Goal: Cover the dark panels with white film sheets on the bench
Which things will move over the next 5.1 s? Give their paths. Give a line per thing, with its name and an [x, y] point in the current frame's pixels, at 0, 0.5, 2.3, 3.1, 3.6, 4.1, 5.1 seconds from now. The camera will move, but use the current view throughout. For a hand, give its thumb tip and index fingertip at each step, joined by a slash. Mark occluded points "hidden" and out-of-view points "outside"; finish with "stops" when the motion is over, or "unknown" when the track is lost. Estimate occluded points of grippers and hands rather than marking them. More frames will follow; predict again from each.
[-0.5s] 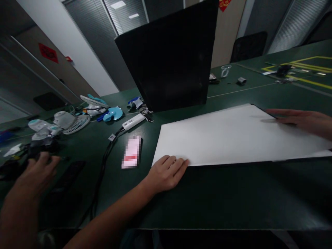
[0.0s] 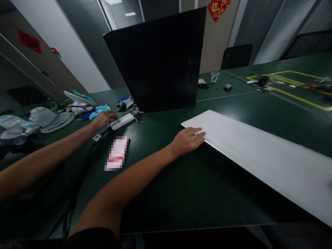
dark flat panel: [265, 166] [189, 136] stops
white film sheet: [265, 154] [289, 138] [212, 110] stops
silvery gray film sheet: hidden hidden [212, 129] [177, 135] [177, 135] [177, 135] hidden
left hand: [203, 141]/[202, 140] [232, 134]/[235, 133] [165, 164]/[172, 159] [168, 167]/[161, 158] [165, 164]/[166, 149] [166, 164]/[164, 149] [166, 164]/[166, 151]

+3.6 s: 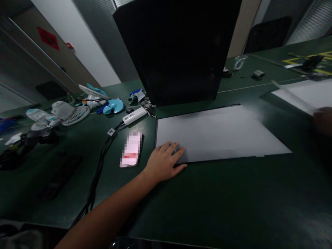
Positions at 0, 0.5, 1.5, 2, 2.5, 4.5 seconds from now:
translucent film sheet: hidden hidden hidden hidden [249, 122] [213, 135]

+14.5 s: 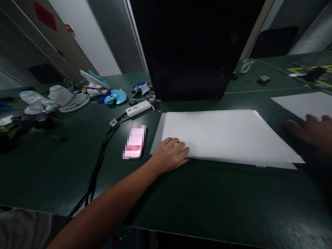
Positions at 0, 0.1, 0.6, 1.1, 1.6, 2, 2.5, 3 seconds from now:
white film sheet: [309, 106] [309, 106] [309, 106] [309, 106] [309, 106] [309, 106] [316, 113] [329, 115]
bunch of white film sheets: [220, 136] [220, 136] [223, 133] [227, 133] [226, 133] stops
left hand: [189, 158]/[187, 150] [189, 157]/[188, 150] [190, 157]/[189, 152] [184, 157]/[182, 137] [185, 156]/[184, 135] [186, 156]/[178, 133] [189, 156]/[179, 136] [182, 149]/[174, 132]

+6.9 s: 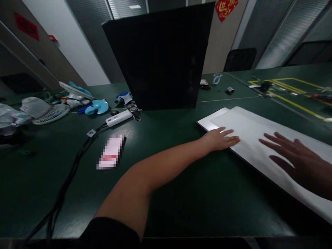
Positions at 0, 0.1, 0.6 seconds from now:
white film sheet: [280, 149] [279, 145] [268, 135]

